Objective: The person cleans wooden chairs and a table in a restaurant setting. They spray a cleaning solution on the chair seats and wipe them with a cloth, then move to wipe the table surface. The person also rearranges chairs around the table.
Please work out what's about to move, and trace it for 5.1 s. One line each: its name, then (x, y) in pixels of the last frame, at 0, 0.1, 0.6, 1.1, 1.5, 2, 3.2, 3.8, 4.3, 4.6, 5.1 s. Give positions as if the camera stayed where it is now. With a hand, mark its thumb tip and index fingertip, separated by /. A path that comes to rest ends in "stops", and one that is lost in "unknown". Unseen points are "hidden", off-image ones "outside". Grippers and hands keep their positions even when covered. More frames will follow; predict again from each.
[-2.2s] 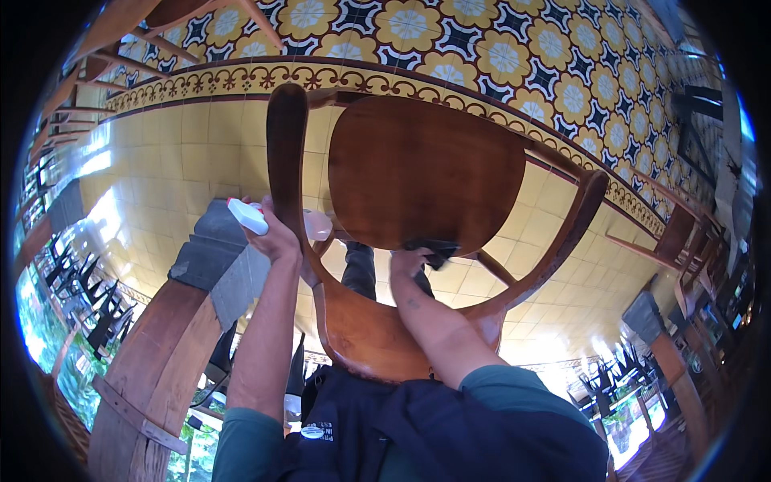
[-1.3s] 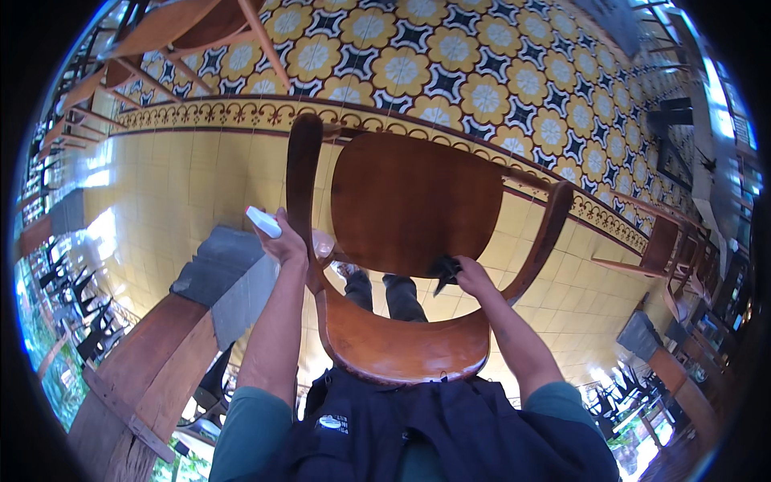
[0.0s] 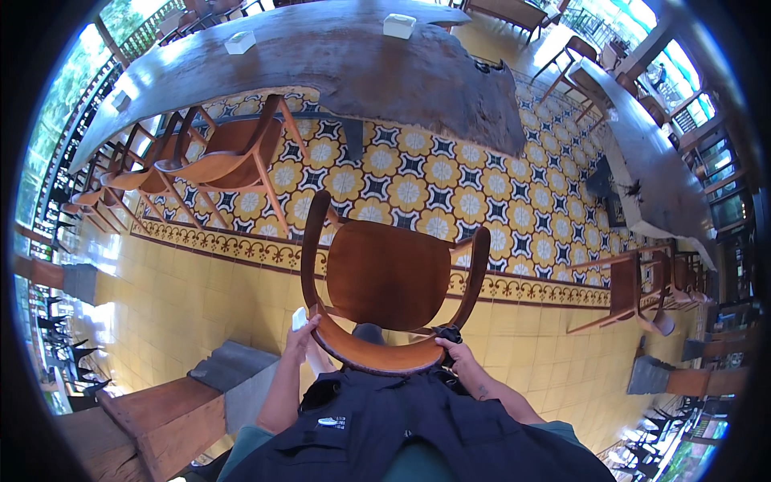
white spray bottle: (310, 342) (311, 317) (313, 238) (332, 298) (396, 265) (466, 227) hidden (494, 84) (470, 20) (464, 9) (445, 2)
black cleaning cloth: (447, 337) (447, 317) (453, 248) (530, 310) (559, 307) (566, 302) (569, 155) (558, 101) (542, 68) (534, 52) (515, 28)
wooden armchair: (388, 283) (386, 261) (394, 190) stops
left hand: (317, 317)/(312, 322) (319, 291)/(313, 296) (311, 209)/(306, 217) (347, 297)/(339, 292) (445, 270)/(439, 262) (473, 233)/(467, 223) (499, 139)/(492, 136) (502, 85)/(494, 85) (468, 13)/(463, 14) (459, 2)/(457, 4) outside
right hand: (436, 338)/(440, 337) (436, 317)/(439, 317) (460, 243)/(459, 244) (528, 304)/(525, 305) (562, 307)/(560, 306) (567, 304)/(565, 308) (571, 156)/(571, 161) (560, 101)/(560, 105) (542, 67)/(543, 71) (535, 52)/(536, 54) (517, 28)/(516, 29)

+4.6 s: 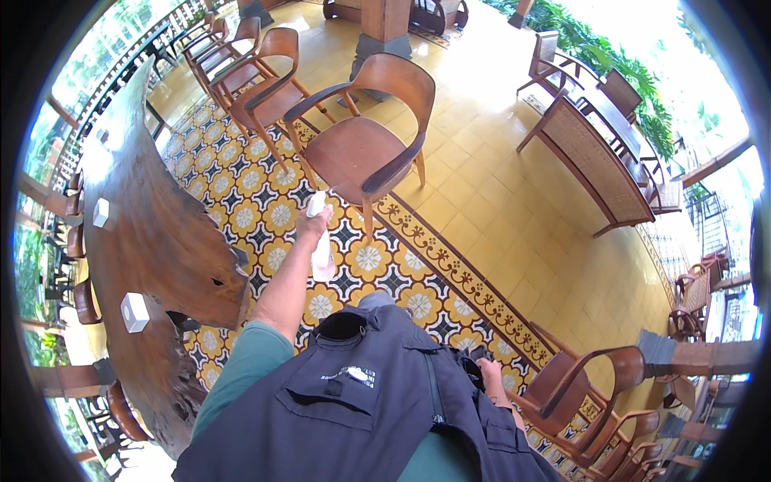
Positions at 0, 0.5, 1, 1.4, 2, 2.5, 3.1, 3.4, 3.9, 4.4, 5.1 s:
white spray bottle: (320, 241) (334, 182) (380, 119) (386, 93) (401, 154) (456, 161) (499, 128) (481, 97) (470, 121) (439, 165) (436, 166)
black cleaning cloth: (479, 358) (509, 275) (513, 186) (502, 134) (423, 47) (391, 82) (372, 95) (421, 144) (382, 84) (305, 119) (336, 174)
left hand: (330, 209)/(327, 213) (337, 154)/(333, 161) (389, 95)/(388, 97) (384, 72)/(378, 74) (383, 145)/(380, 154) (437, 170)/(438, 174) (492, 139)/(494, 144) (477, 102)/(480, 109) (462, 127)/(464, 136) (429, 174)/(439, 183) (427, 169)/(437, 178)
right hand: (478, 362)/(482, 361) (508, 281)/(510, 280) (514, 183)/(516, 187) (505, 133)/(504, 134) (424, 42)/(422, 47) (412, 86)/(408, 93) (392, 95)/(389, 99) (426, 137)/(423, 150) (378, 71)/(382, 80) (312, 109)/(307, 116) (353, 171)/(338, 176)

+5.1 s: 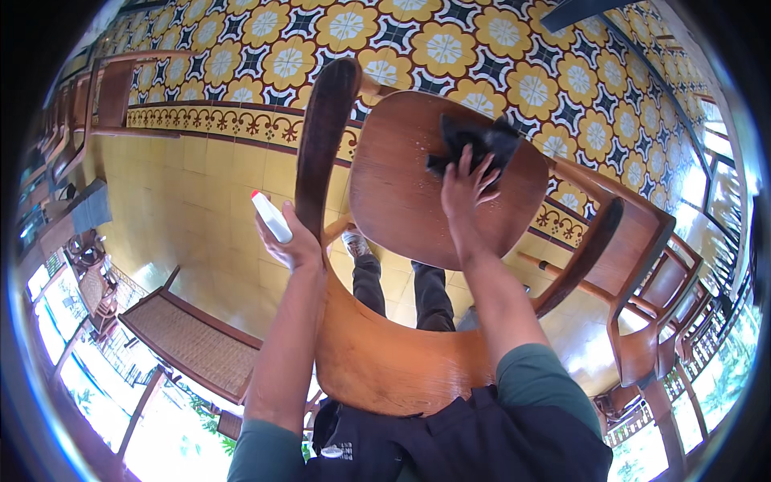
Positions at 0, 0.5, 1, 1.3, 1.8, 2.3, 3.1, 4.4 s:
white spray bottle: (275, 221) (275, 221) (275, 219) (275, 220) (276, 220) (274, 221) (275, 215) (337, 206)
black cleaning cloth: (475, 147) (383, 168) (372, 194) (484, 202) (526, 200) (357, 203) (367, 265) (581, 250)
wooden armchair: (442, 202) (442, 202) (442, 202) (442, 202) (442, 202) (442, 202) (442, 202) (481, 113)
left hand: (286, 205)/(268, 201) (287, 206)/(267, 199) (286, 206)/(268, 201) (287, 207)/(269, 201) (288, 207)/(270, 200) (286, 208)/(269, 201) (287, 203)/(269, 198) (371, 174)/(365, 151)
right hand: (449, 165)/(471, 145) (406, 188)/(391, 164) (397, 242)/(378, 225) (482, 228)/(487, 206) (502, 218)/(519, 200) (387, 231)/(361, 226) (391, 274)/(395, 259) (582, 280)/(592, 262)

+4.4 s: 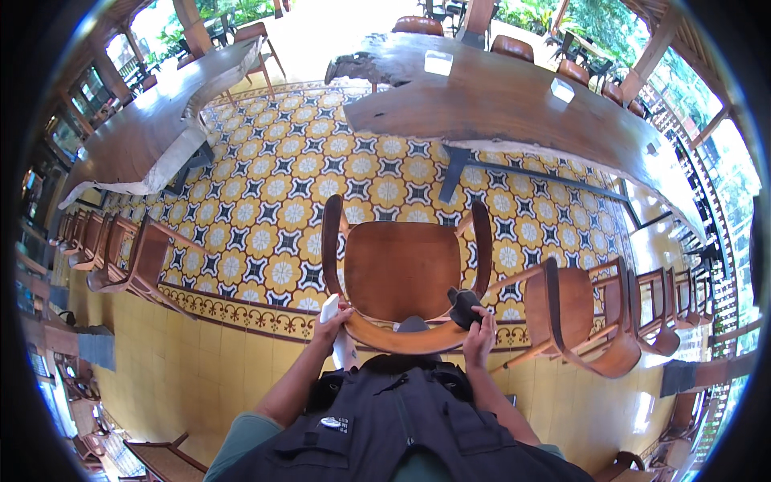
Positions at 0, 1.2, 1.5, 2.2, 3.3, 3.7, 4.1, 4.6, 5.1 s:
white spray bottle: (337, 331) (514, 222) (585, 405) (572, 351) (597, 350) (582, 346) (564, 400) (572, 412) (558, 409)
black cleaning cloth: (465, 308) (509, 386) (467, 431) (486, 462) (592, 437) (627, 335) (569, 360) (566, 354) (613, 355)
wooden armchair: (402, 277) (420, 212) stops
left hand: (351, 311)/(346, 304) (382, 204)/(413, 217) unknown
right hand: (477, 323)/(476, 310) (512, 386)/(516, 381) (473, 447)/(479, 443) (485, 470)/(490, 467) (604, 434)/(600, 434) (626, 354)/(627, 344) (587, 378)/(580, 372) (574, 365)/(565, 359) (624, 354)/(620, 349)

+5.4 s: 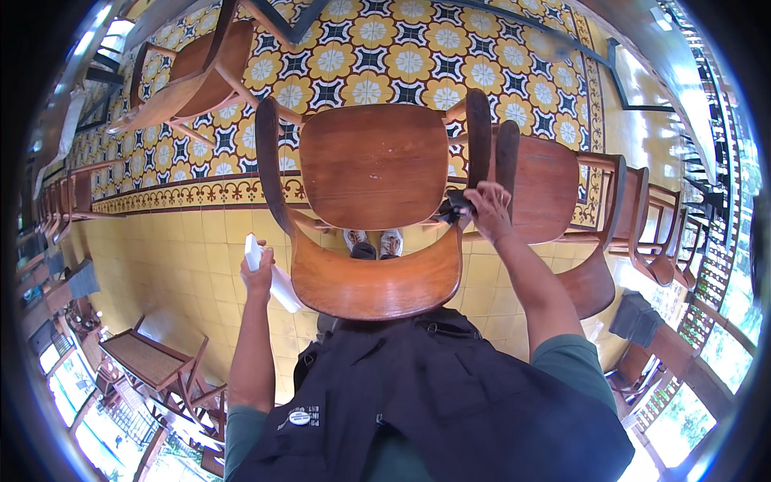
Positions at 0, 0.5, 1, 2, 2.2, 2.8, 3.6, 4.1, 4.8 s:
white spray bottle: (271, 275) (281, 317) (286, 323) (247, 177) (247, 178) (247, 177) (248, 179) (249, 174) (274, 255)
black cleaning cloth: (457, 207) (416, 114) (276, 107) (428, 128) (380, 136) (370, 166) (332, 138) (425, 217) (453, 236)
wooden armchair: (373, 178) (373, 178) (373, 178) (373, 178) (373, 178) (373, 178) (373, 178) (373, 178) (371, 152)
left hand: (270, 251)/(265, 244) (282, 297)/(275, 290) (286, 304)/(279, 297) (252, 161)/(244, 167) (252, 163)/(242, 167) (250, 162)/(244, 166) (250, 162)/(244, 167) (252, 159)/(242, 165) (281, 225)/(280, 231)
right hand: (467, 206)/(468, 194) (389, 124)/(405, 117) (264, 134)/(267, 125) (408, 132)/(430, 122) (361, 132)/(366, 116) (372, 187)/(372, 169) (330, 154)/(322, 138) (420, 202)/(417, 196) (439, 219)/(437, 224)

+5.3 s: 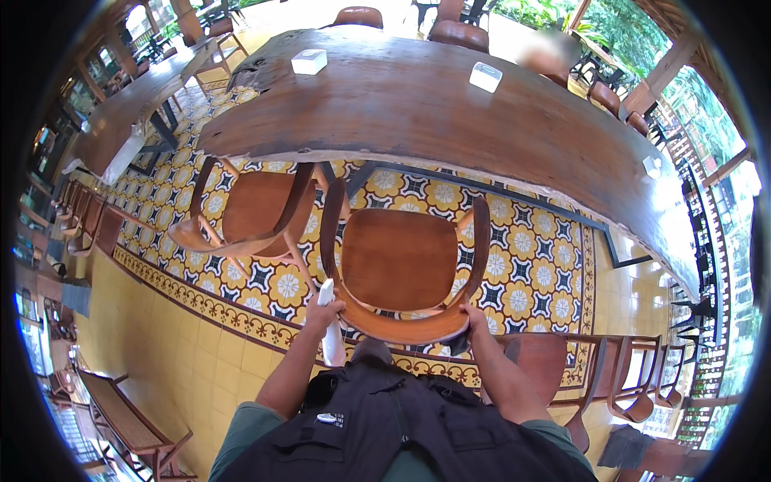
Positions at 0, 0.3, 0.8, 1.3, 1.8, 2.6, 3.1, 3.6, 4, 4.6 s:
white spray bottle: (330, 325) (338, 268) (364, 343) (494, 409) (532, 433) (487, 442) outside (475, 417) (475, 400) (474, 404)
black cleaning cloth: (459, 339) (451, 289) (462, 407) outside outside (492, 446) (537, 431) (530, 391) (517, 376) (515, 344)
wooden armchair: (399, 265) (401, 228) (407, 232) stops
left hand: (343, 304)/(338, 294) (340, 241)/(332, 240) (379, 338)/(380, 325) (519, 409)/(518, 404) (551, 441)/(552, 434) (503, 430)/(498, 421) (482, 469)/(474, 463) (484, 407)/(469, 403) (482, 388)/(464, 392) (477, 393)/(464, 393)
right hand: (460, 304)/(457, 308) (466, 258)/(458, 264) (467, 406)/(469, 398) outside outside (497, 454)/(492, 440) (527, 433)/(524, 427) (537, 398)/(541, 382) (514, 399)/(514, 380) (506, 350)/(511, 337)

